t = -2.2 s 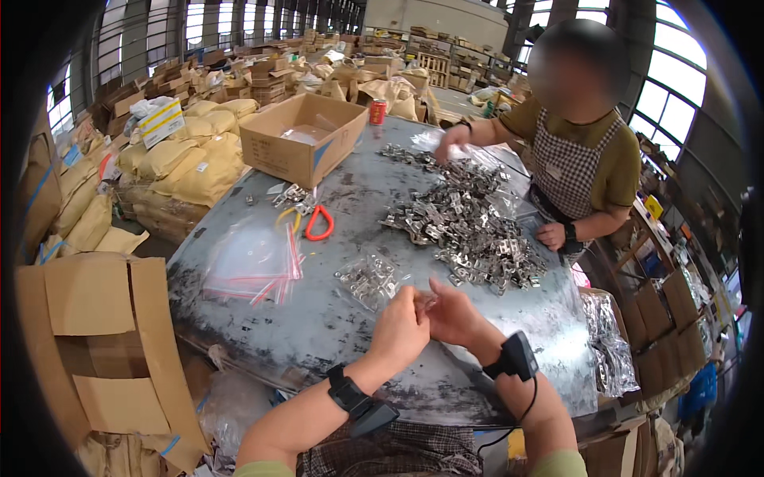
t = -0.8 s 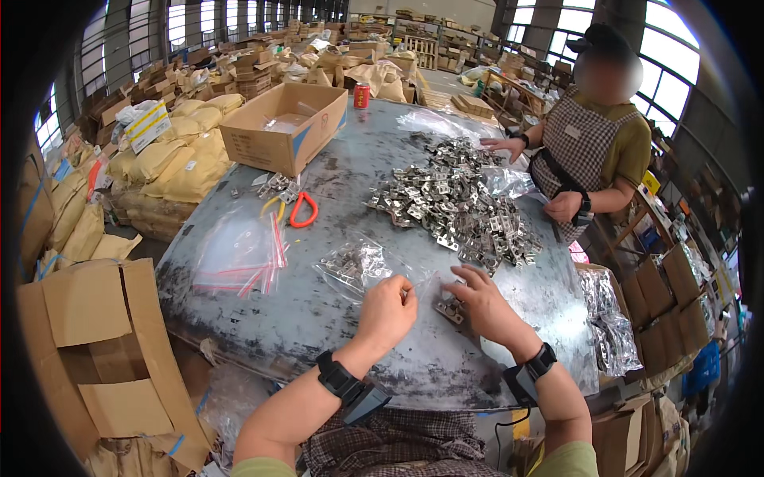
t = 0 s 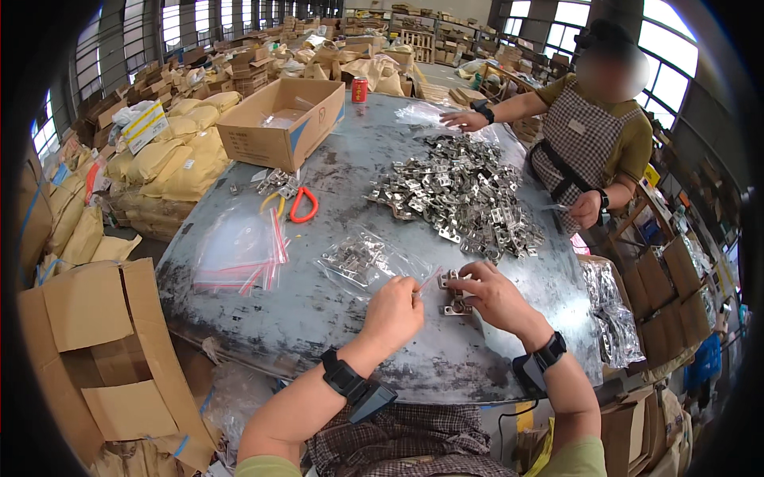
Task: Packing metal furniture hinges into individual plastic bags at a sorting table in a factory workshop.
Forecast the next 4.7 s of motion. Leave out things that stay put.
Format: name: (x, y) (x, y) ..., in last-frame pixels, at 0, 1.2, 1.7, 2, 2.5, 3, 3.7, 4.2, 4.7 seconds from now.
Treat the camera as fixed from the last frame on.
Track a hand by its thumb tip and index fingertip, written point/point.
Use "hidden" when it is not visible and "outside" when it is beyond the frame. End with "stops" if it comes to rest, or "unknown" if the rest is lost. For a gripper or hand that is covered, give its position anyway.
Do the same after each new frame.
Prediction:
small bunch of metal hinges: (455, 295) hidden hidden (409, 288) hidden hidden hidden hidden hidden
small bunch of metal hinges: hidden hidden hidden hidden (450, 231) (449, 282) (434, 282) (441, 286) (428, 290)
left hand: (415, 297)/(413, 292) (422, 308)/(421, 302) (436, 284)/(431, 284) (405, 298)/(399, 289) (398, 293)/(402, 275) (407, 292)/(403, 286) (408, 301)/(409, 286) (404, 289)/(405, 280) (409, 288)/(408, 281)
right hand: (468, 304)/(454, 286) (417, 301)/(414, 298) (439, 253)/(401, 272) (424, 270)/(402, 280) (446, 237)/(451, 227) (458, 281)/(461, 270) (423, 285)/(437, 284) (448, 297)/(455, 293) (439, 303)/(447, 298)

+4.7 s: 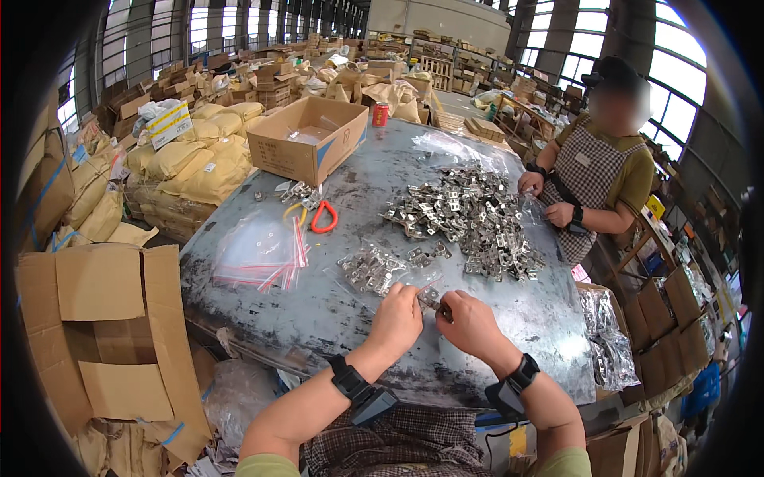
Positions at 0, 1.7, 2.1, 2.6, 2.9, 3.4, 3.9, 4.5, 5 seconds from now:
clear zip bag of metal hinges: (376, 271) (376, 286) (366, 270) (376, 276) stops
small bunch of metal hinges: (427, 255) (427, 255) (427, 255) (424, 252) (451, 293) (460, 322) (456, 323) (434, 315) (416, 311)
left hand: (416, 299)/(415, 293) (415, 337)/(407, 330) (432, 298)/(426, 296) (417, 320)/(413, 309) (415, 315)/(410, 314) (413, 316)/(410, 312) (414, 315)/(409, 311) (415, 307)/(409, 307) (405, 322)/(401, 318)
right hand: (443, 314)/(450, 311) (421, 287)/(397, 300) (438, 264)/(398, 283) (438, 263)/(432, 249) (463, 290)/(454, 286) (462, 282)/(459, 275) (475, 311)/(461, 305) (437, 326)/(444, 318) (426, 303)/(418, 303)

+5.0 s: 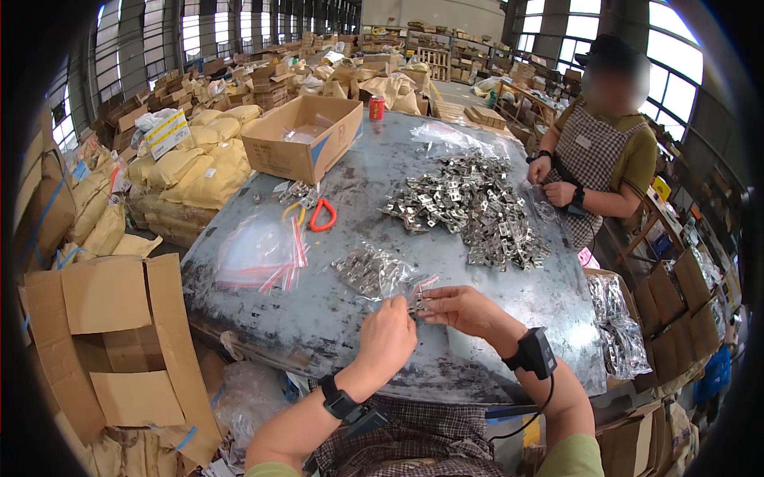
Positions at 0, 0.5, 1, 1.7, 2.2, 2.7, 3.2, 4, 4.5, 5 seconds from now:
small bunch of metal hinges: hidden hidden hidden (458, 312) (415, 313) hidden hidden hidden hidden hidden
small bunch of metal hinges: hidden hidden hidden hidden hidden hidden hidden (476, 302) (432, 301) (415, 311)
left hand: (407, 317)/(403, 314) (421, 317)/(418, 310) (419, 306)/(416, 301) (414, 295)/(412, 297) (401, 323)/(396, 323) (416, 312)/(411, 307) (408, 307)/(404, 306) (409, 299)/(408, 296) (405, 297)/(403, 294) (393, 325)/(386, 327)
right hand: (428, 297)/(420, 297) (424, 302)/(414, 307) (475, 276)/(475, 271) (476, 299)/(472, 303) (433, 309)/(429, 312) (427, 292)/(418, 297) (448, 278)/(444, 270) (492, 287)/(496, 280) (442, 311)/(447, 301) (423, 312)/(423, 307)

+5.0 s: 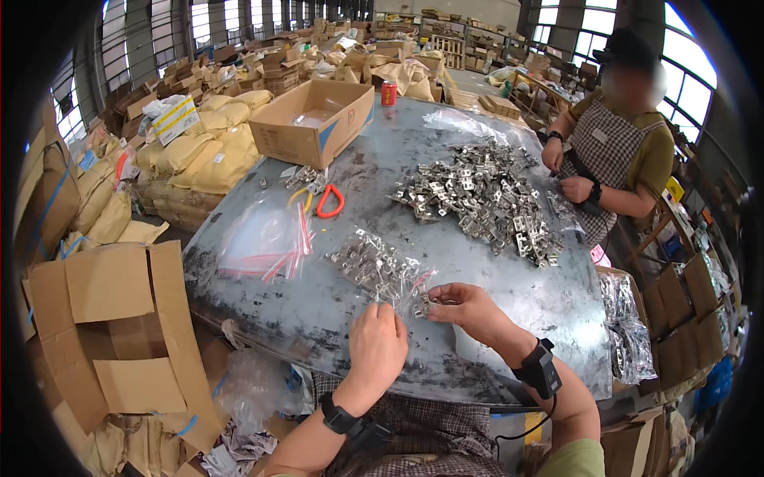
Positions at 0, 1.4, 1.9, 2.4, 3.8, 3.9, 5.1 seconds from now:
clear zip bag of metal hinges: (376, 268) (393, 285) (400, 264) (387, 297) (421, 318) stops
left hand: (398, 319)/(391, 321) (435, 263)/(431, 260) (402, 184)/(407, 193) (436, 257)/(426, 256) (412, 265)/(405, 263) stops
right hand: (430, 307)/(430, 301) (418, 320)/(428, 317) (451, 268)/(463, 269) (444, 320)/(453, 314) (423, 255)/(420, 251) (422, 254)/(420, 248) (418, 260)/(422, 260)

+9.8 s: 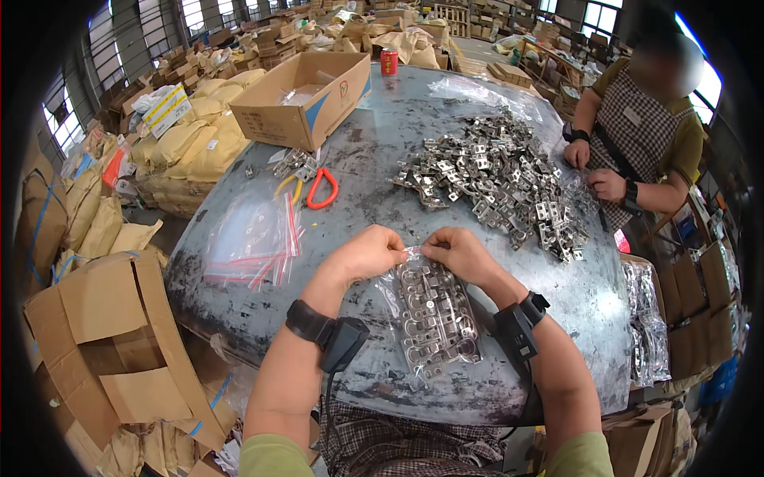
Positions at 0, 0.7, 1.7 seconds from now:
left hand: (406, 257)/(399, 260) (417, 255)/(412, 260) (394, 245)/(388, 249)
right hand: (423, 251)/(428, 252) (424, 253)/(428, 252) (445, 246)/(449, 246)

